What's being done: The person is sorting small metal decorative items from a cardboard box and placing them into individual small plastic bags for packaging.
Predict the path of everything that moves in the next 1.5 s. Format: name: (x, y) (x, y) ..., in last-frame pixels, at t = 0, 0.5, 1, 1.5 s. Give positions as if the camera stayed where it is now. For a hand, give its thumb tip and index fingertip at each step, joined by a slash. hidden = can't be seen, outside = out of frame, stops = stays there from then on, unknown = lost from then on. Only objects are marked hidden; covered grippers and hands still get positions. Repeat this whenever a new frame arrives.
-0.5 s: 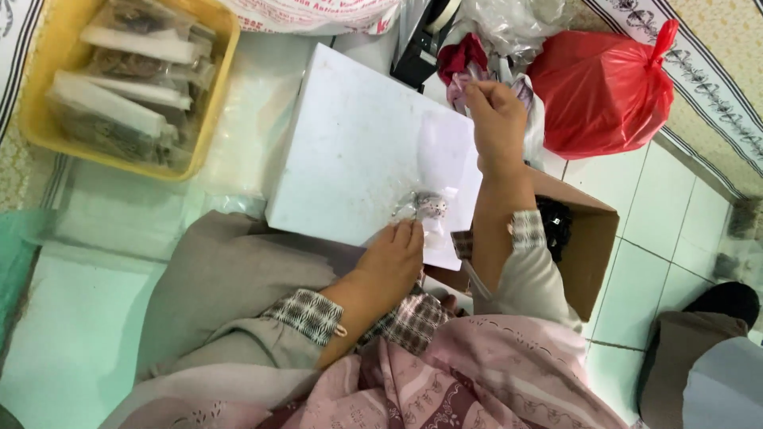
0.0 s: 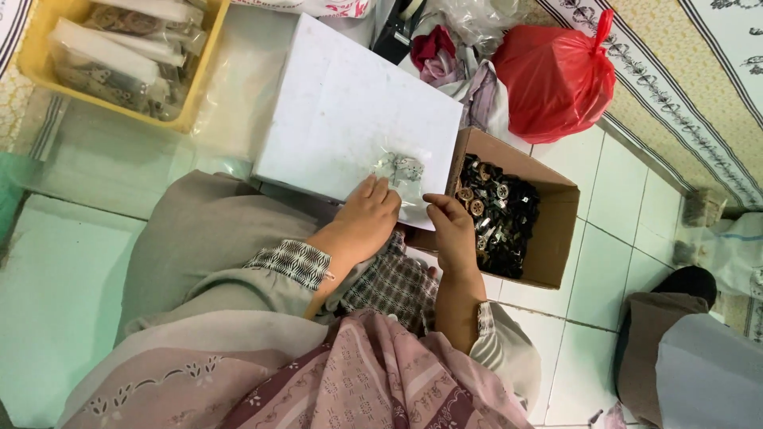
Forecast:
left hand: (393, 200)/(388, 193) (387, 222)/(390, 214) (396, 220)/(398, 216) (400, 207)/(402, 205)

